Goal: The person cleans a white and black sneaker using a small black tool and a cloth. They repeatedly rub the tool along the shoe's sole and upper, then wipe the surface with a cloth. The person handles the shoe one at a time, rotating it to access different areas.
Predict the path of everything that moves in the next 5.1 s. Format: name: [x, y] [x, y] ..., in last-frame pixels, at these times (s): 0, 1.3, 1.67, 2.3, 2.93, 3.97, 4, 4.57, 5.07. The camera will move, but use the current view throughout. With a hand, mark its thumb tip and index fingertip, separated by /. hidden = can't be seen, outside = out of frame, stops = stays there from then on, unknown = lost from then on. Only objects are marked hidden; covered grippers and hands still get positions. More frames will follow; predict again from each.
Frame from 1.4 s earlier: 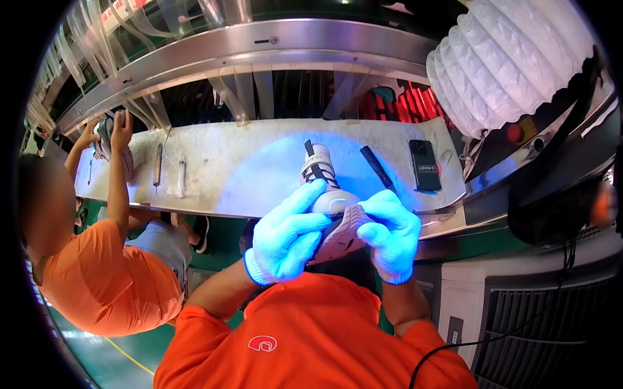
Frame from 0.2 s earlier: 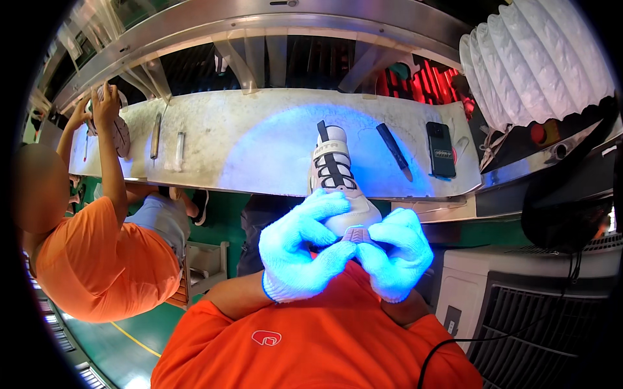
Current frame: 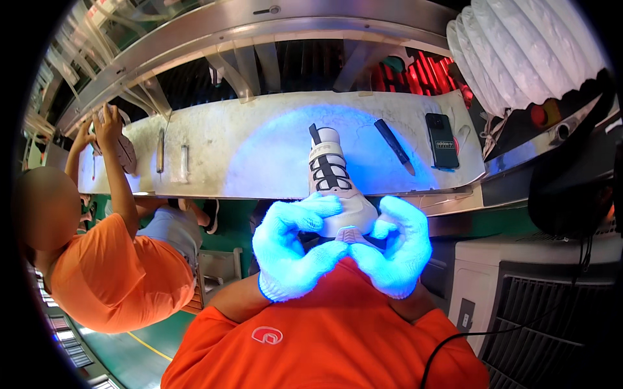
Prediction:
white and black sneaker: [336, 190] [334, 185] [331, 181] [317, 174] [318, 176] [310, 173] [310, 173] [299, 166] [309, 168]
left hand: [345, 248]/[316, 223] [330, 246]/[326, 195] [312, 240]/[314, 194] [303, 213]/[295, 182] [299, 220]/[288, 172] [284, 210]/[275, 174] [284, 211]/[275, 174] [287, 211]/[274, 171] [291, 203]/[275, 164]
right hand: [345, 242]/[379, 202] [320, 236]/[349, 188] [311, 231]/[341, 188] [287, 224]/[318, 176] [304, 234]/[331, 194] [295, 224]/[320, 177] [295, 225]/[319, 179] [283, 215]/[307, 170] [298, 221]/[321, 196]

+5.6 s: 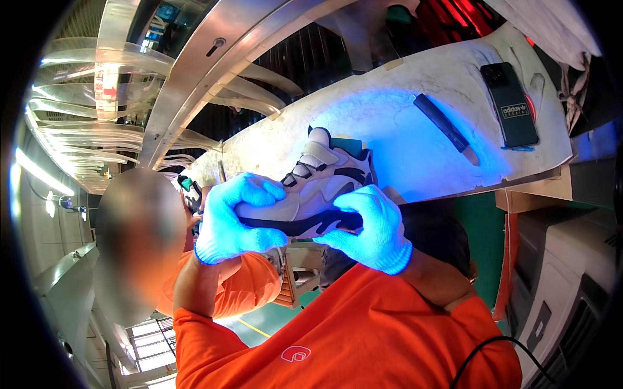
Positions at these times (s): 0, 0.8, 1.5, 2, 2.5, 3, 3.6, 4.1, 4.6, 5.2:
white and black sneaker: [311, 190] [305, 183] [309, 186] [319, 179] [303, 191] [310, 187] [313, 186] [304, 192] [413, 169] [376, 221]
left hand: [283, 246]/[269, 205] [306, 225]/[289, 188] [288, 236]/[299, 170] [279, 226]/[298, 170] [271, 185]/[286, 181] [302, 221]/[302, 191] [316, 215]/[300, 191] [318, 201]/[314, 190] [353, 251]/[354, 213] [392, 260]/[374, 231]
right hand: [321, 237]/[337, 203] [303, 227]/[316, 183] [320, 221]/[337, 177] [334, 217]/[356, 192] [325, 222]/[336, 202] [328, 220]/[334, 199] [326, 219]/[333, 191] [323, 216]/[331, 186] [415, 214]/[420, 175] [359, 299]/[375, 200]

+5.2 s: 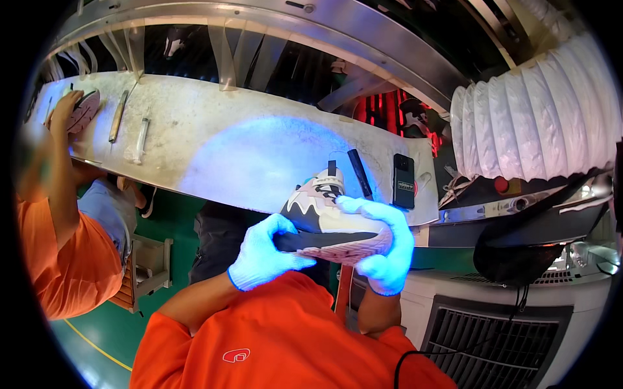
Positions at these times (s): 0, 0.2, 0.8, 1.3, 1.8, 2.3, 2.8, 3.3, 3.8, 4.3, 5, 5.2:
white and black sneaker: [329, 222] [302, 226] [278, 226] [316, 227] [320, 228] [317, 226] [310, 235] [311, 218] [339, 213] [317, 196] stops
left hand: [311, 263]/[292, 236] [299, 276]/[276, 243] [271, 297]/[279, 287] [318, 297]/[322, 278] [329, 301]/[322, 273] [330, 304]/[330, 271] [311, 274]/[309, 223] [311, 279]/[301, 251] [349, 256]/[352, 224] [301, 222]/[303, 189] [295, 225]/[302, 201] [297, 226]/[303, 200]
right hand: [350, 274]/[363, 202] [297, 278]/[318, 222] [259, 312]/[291, 248] [310, 308]/[332, 267] [315, 299]/[335, 279] [333, 294]/[342, 274] [308, 302]/[335, 241] [300, 288]/[337, 232] [354, 270]/[369, 242] [323, 234]/[339, 199] [321, 236]/[337, 202] [323, 238]/[339, 204]

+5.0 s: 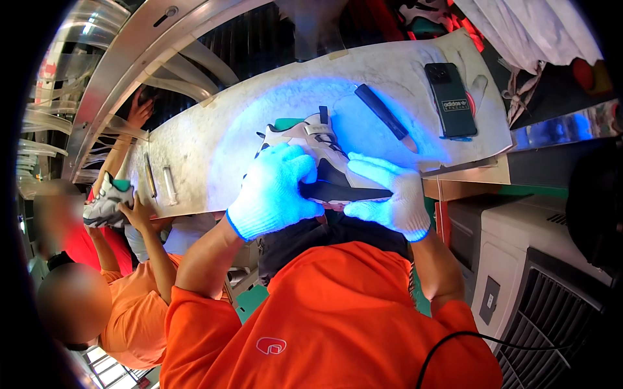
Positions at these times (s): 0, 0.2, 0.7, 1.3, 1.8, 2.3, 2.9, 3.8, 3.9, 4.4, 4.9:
white and black sneaker: [319, 163] [319, 163] [318, 158] [306, 163] [311, 137] [301, 150] [314, 185] [329, 191] [337, 190] [377, 177] [393, 178]
left hand: [313, 208]/[304, 181] [314, 209]/[305, 181] [318, 202]/[319, 158] [260, 156]/[261, 132] [265, 194]/[257, 119] [281, 197]/[261, 119] [289, 224]/[277, 140] [296, 228]/[287, 146] [302, 221]/[291, 151] [338, 207]/[321, 152] [350, 212]/[344, 168]
right hand: [346, 211]/[354, 163] [348, 213]/[355, 165] [325, 193]/[349, 155] [362, 160]/[372, 148] [299, 125]/[311, 87] [341, 203]/[331, 58] [366, 274]/[367, 88] [351, 281]/[356, 127] [356, 276]/[363, 122] [440, 231]/[421, 80] [413, 201]/[430, 112]

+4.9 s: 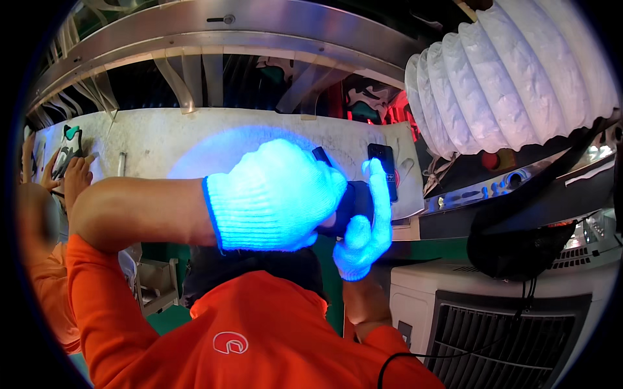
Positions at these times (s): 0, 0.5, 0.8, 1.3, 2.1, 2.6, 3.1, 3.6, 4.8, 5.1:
white and black sneaker: [346, 209] [310, 234] [310, 237] [263, 217] [223, 213] [214, 207] [209, 220] [211, 227] [207, 211] [202, 213]
black-handled scraper tool: [322, 158] [322, 158] [322, 158] [322, 158] [278, 187] [266, 194] [243, 198] [241, 213] [244, 203] [239, 204]
left hand: [308, 230]/[312, 197] [315, 283]/[316, 250] [312, 290]/[309, 261] [246, 283]/[206, 176] [213, 267]/[198, 174] [219, 266]/[199, 169] [219, 269]/[204, 175] [226, 268]/[215, 180] [218, 258]/[196, 190] [222, 256]/[197, 193]
right hand: [359, 223]/[376, 173] [346, 268]/[350, 221] [364, 269]/[366, 207] [304, 274]/[339, 202] [302, 147]/[287, 147] [312, 147]/[278, 164] [296, 144]/[261, 159] [302, 149]/[260, 164] [300, 153]/[268, 169] [303, 154]/[271, 166]

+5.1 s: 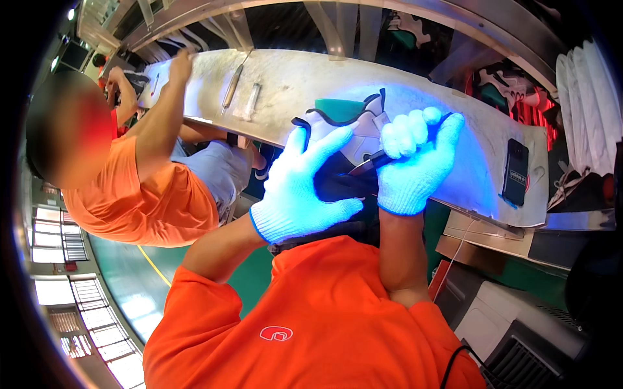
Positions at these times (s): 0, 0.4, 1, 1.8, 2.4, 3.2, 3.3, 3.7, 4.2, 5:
white and black sneaker: [346, 151] [340, 154] [347, 150] [344, 148] [382, 166] [358, 128] [361, 130] [359, 126] [403, 122] [390, 144]
black-handled scraper tool: [391, 151] [385, 153] [418, 143] [401, 145] [483, 182] [387, 135] [385, 144] [383, 138] [467, 176] [450, 150]
left hand: [350, 202]/[347, 129] [346, 203]/[339, 134] [333, 194]/[326, 127] [329, 197]/[319, 126] [370, 189]/[350, 120] [357, 158]/[325, 92] [361, 167]/[328, 93] [361, 154]/[342, 94] [398, 143]/[416, 91] [346, 169]/[368, 104]
right hand: [462, 121]/[435, 120] [455, 117]/[431, 120] [475, 114]/[441, 118] [449, 120]/[412, 125] [450, 172]/[455, 157] [372, 155]/[395, 111] [382, 172]/[398, 108] [379, 162]/[396, 110] [476, 147]/[468, 146] [422, 128]/[428, 138]

